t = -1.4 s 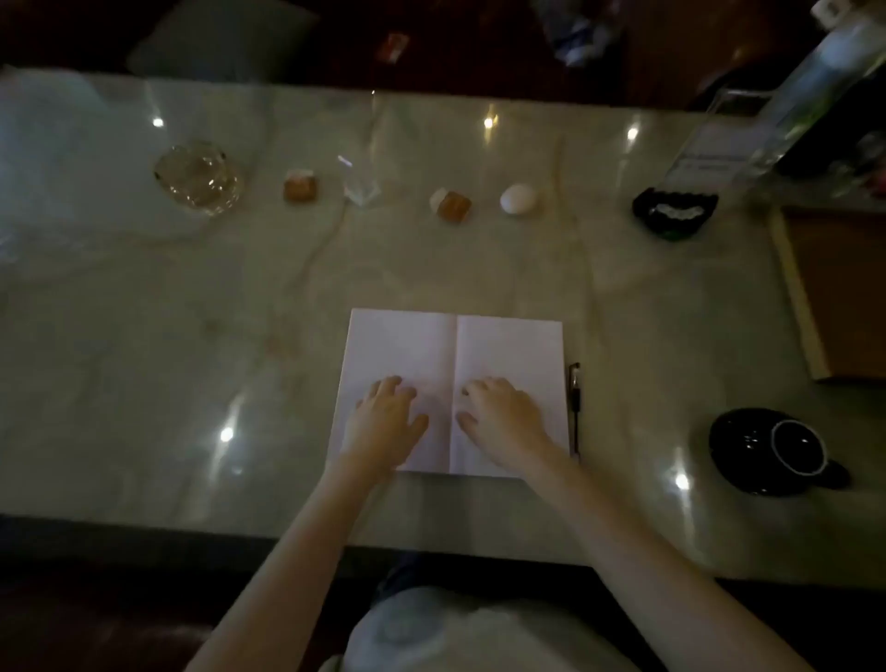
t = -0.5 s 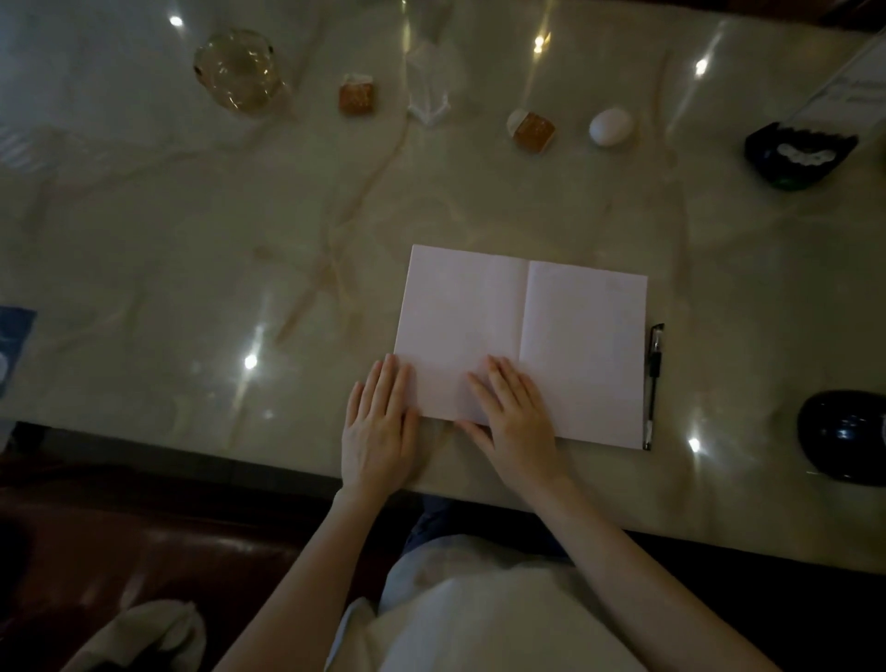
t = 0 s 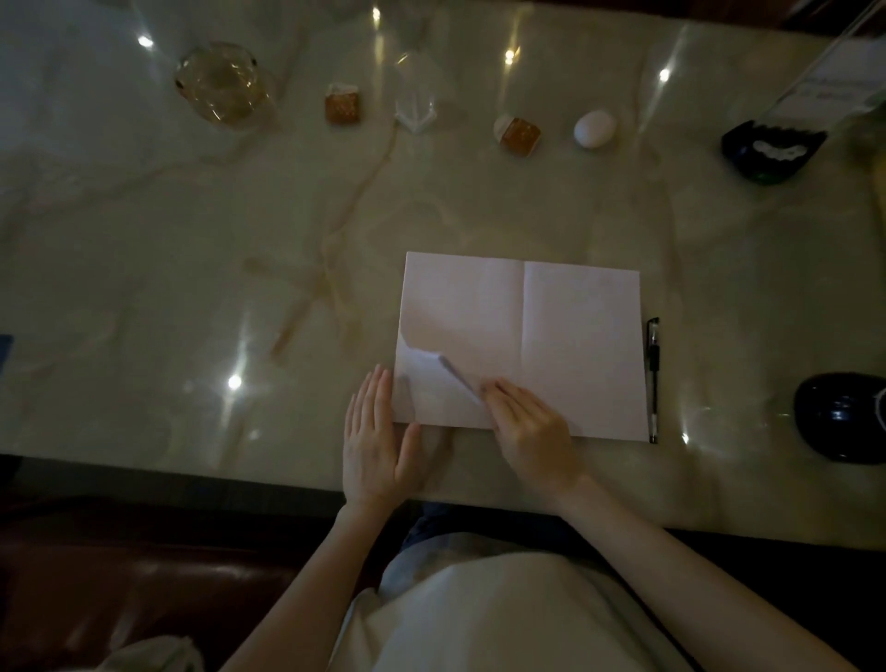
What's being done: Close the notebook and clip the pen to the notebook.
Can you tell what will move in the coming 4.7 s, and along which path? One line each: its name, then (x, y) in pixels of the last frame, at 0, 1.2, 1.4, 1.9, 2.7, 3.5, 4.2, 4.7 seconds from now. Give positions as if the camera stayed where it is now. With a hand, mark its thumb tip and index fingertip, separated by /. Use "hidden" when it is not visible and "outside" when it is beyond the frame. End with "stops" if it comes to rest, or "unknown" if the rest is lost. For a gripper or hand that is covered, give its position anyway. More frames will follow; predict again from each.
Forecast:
red and white notebook: (522, 346) (578, 350) (593, 332) (584, 340) (580, 342) (588, 345) stops
black pen: (653, 378) (653, 378) (653, 378) (653, 378) (653, 378) (666, 347) (636, 236) (602, 194)
left hand: (418, 411)/(390, 367) (515, 386)/(504, 350) (613, 412)/(604, 349) (622, 432)/(609, 375) (560, 386)/(524, 331) (567, 386)/(524, 335) (563, 296)/(541, 237) (559, 298)/(547, 248)
right hand: (489, 400)/(487, 391) (629, 428)/(624, 432) (639, 431)/(624, 432) (669, 431)/(654, 431) (619, 404)/(628, 381) (674, 369)/(674, 353) (627, 248)/(631, 237) (592, 206)/(599, 197)

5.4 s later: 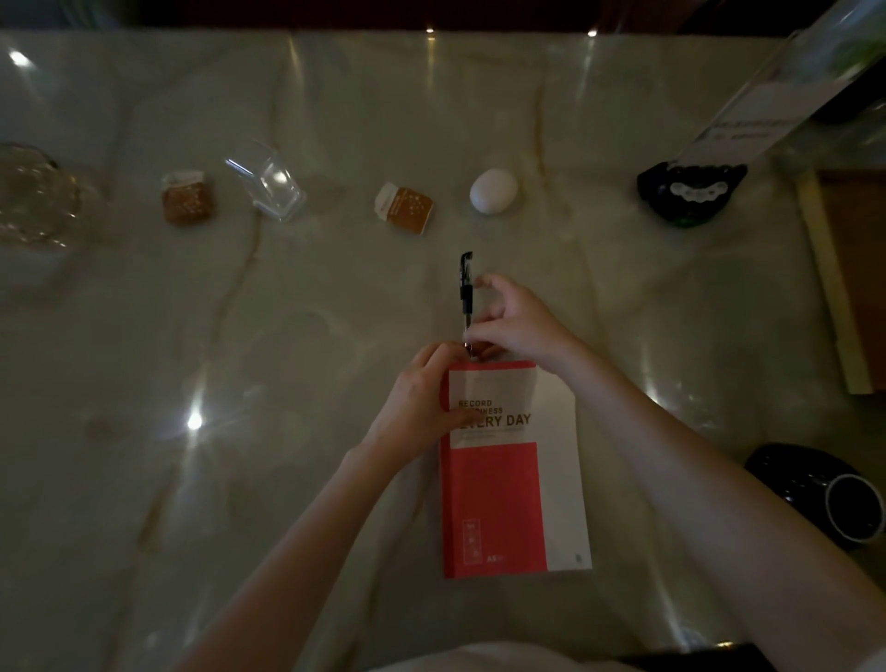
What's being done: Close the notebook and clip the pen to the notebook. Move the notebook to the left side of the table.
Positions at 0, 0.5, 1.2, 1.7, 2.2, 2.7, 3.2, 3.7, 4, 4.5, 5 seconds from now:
red and white notebook: (514, 466) (514, 466) (514, 466) (514, 466) (514, 466) (514, 466) (514, 466) (516, 473) (521, 471) (435, 459) (46, 471)
black pen: (468, 316) (466, 322) (464, 335) (469, 346) (461, 350) (464, 349) (464, 349) (464, 349) (463, 348) (377, 325) (43, 302)
left hand: (482, 414)/(473, 357) (479, 414)/(463, 356) (480, 413)/(458, 359) (480, 413)/(458, 367) (483, 415)/(456, 365) (481, 408)/(450, 353) (454, 482)/(416, 409) (462, 489)/(450, 460) (484, 500)/(471, 454) (392, 497)/(393, 447) (3, 505)/(47, 434)
right hand: (460, 335)/(463, 285) (461, 341)/(463, 257) (457, 347)/(458, 290) (462, 342)/(468, 319) (458, 361)/(459, 338) (487, 331)/(470, 327) (568, 475)/(585, 432) (548, 500)/(589, 451) (553, 502)/(587, 451) (499, 447)/(500, 436) (156, 467)/(146, 469)

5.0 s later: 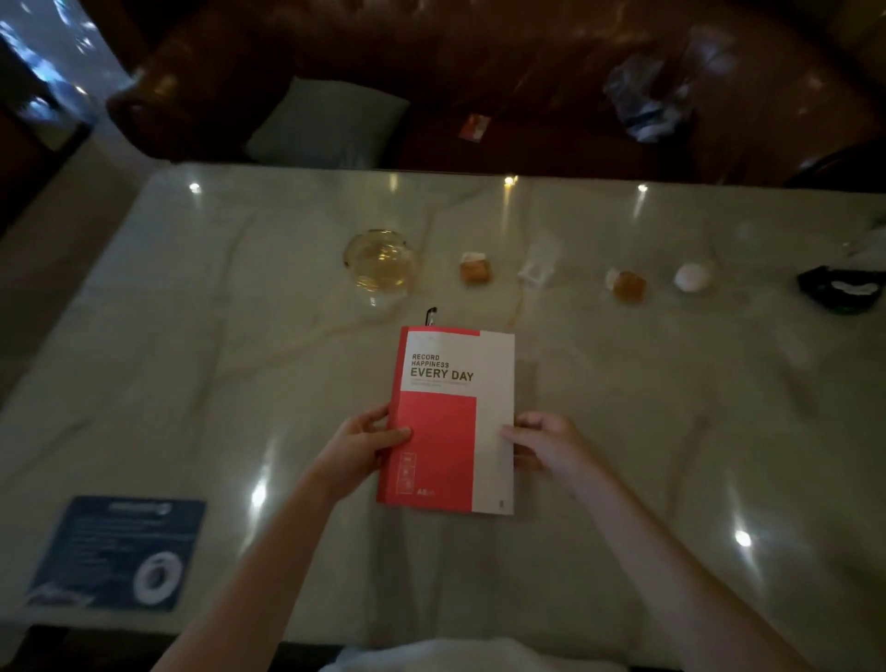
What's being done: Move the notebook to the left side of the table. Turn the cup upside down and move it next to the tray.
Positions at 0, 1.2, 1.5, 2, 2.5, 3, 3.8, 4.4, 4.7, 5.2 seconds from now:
red and white notebook: (451, 418) (51, 357) (55, 354) (60, 355) (48, 353) (46, 347) hidden hidden hidden hidden
black pen: (429, 317) (83, 284) (94, 285) (105, 286) (108, 286) (108, 286) hidden hidden hidden hidden
left hand: (414, 441)/(414, 406) (31, 373)/(28, 360) (35, 369)/(26, 355) (43, 373)/(26, 357) (78, 380)/(65, 360) (225, 301)/(231, 301) (685, 359)/(653, 310) (837, 419)/(818, 392) outside outside
right hand: (499, 434)/(496, 433) (97, 369)/(112, 376) (107, 371)/(127, 380) (114, 375)/(140, 367) (126, 399)/(131, 376) (264, 306)/(281, 311) (731, 365)/(728, 342) outside outside outside

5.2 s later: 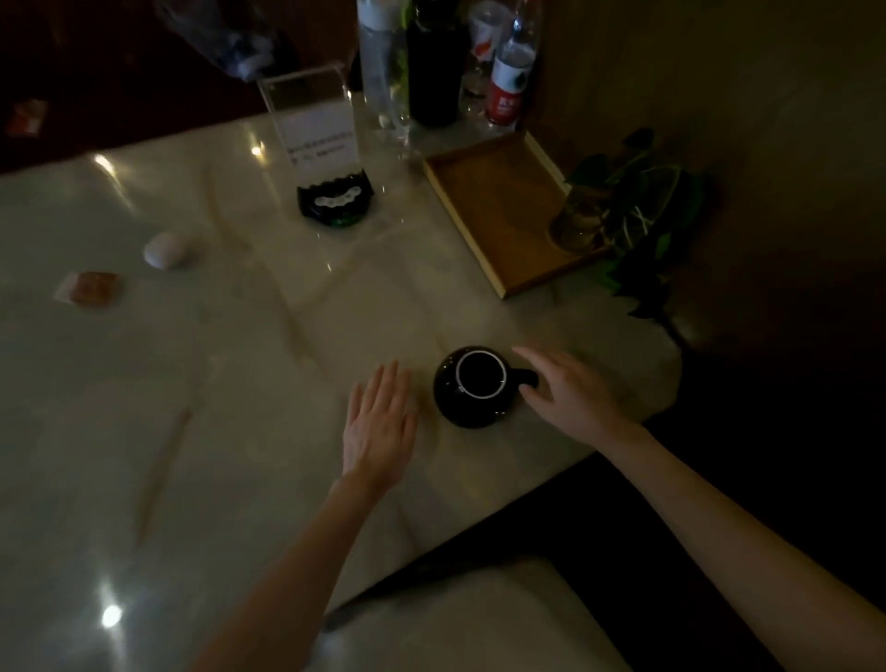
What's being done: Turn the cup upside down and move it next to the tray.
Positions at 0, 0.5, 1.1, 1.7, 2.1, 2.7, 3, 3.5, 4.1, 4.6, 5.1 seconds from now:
black cup with white inside: (476, 385) (476, 386) (479, 373) (472, 330) (472, 339) (476, 317) (482, 321) (487, 328) (489, 327) (490, 327) (547, 311)
left hand: (413, 406)/(404, 375) (421, 409)/(404, 372) (420, 409)/(404, 373) (420, 409)/(406, 374) (420, 408)/(405, 373) (422, 408)/(404, 370) (421, 407)/(405, 372) (422, 408)/(406, 371) (436, 397)/(406, 356) (457, 384)/(422, 346) (459, 384)/(425, 344)
right hand: (519, 383)/(514, 344) (528, 381)/(522, 358) (527, 368)/(523, 349) (518, 326)/(514, 332) (518, 340)/(514, 343) (520, 345)/(507, 359) (514, 360)/(498, 376) (516, 372)/(506, 380) (520, 341)/(524, 337) (511, 343)/(509, 360) (569, 329)/(570, 345)

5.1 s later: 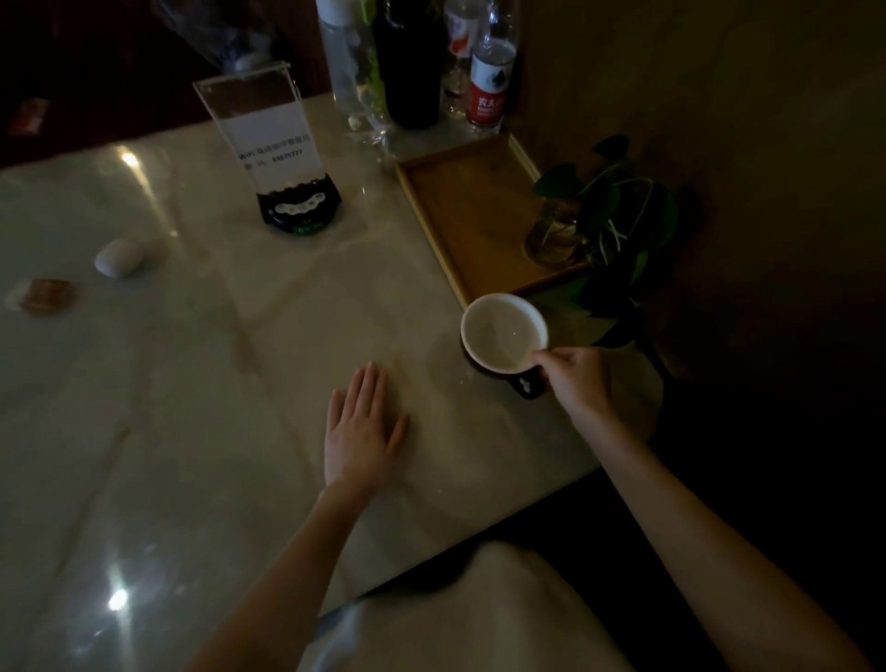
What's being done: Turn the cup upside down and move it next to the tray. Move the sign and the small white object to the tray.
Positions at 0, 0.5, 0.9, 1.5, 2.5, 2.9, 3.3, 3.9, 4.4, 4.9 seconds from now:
black cup with white inside: (504, 337) (515, 330) (515, 331) (510, 322) (498, 327) (505, 317) stops
small white egg-shaped object: (120, 258) (120, 258) (120, 258) (120, 258) (120, 258) (120, 258) (120, 258) (120, 258) (133, 251) (146, 245)
left hand: (407, 412)/(377, 366) (407, 412)/(377, 366) (407, 412)/(377, 367) (407, 412)/(377, 367) (408, 410)/(378, 368) (406, 411)/(377, 368) (404, 409)/(377, 367) (249, 299)/(229, 251) (167, 251)/(119, 219) (157, 258)/(130, 238)
right hand: (531, 356)/(532, 373) (545, 338)/(541, 347) (570, 375)/(569, 364) (561, 344)/(554, 349) (540, 304)/(549, 326) (539, 364)/(540, 352) (464, 398)/(464, 393) (311, 273)/(320, 215) (273, 232)/(325, 159) (271, 227)/(328, 167)

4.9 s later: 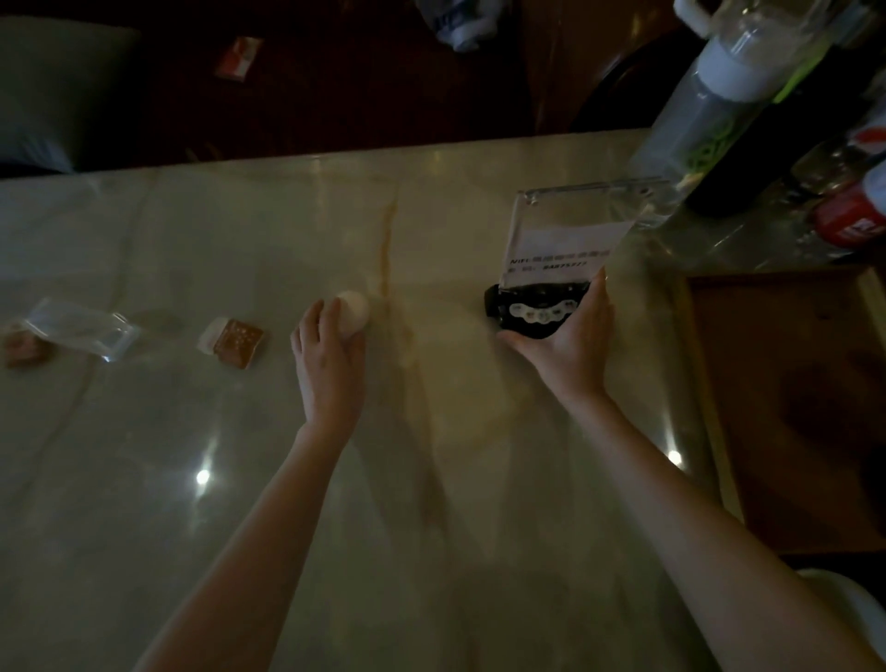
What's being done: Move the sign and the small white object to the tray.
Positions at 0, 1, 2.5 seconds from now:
clear acrylic sign with black base: (556, 266) (594, 268) outside
small white egg-shaped object: (349, 312) (410, 309) (729, 300)
left hand: (357, 333)/(335, 302) (416, 342)/(396, 298) (724, 329)/(721, 291)
right hand: (496, 331)/(592, 267) (505, 352)/(604, 283) (770, 322)/(882, 302)

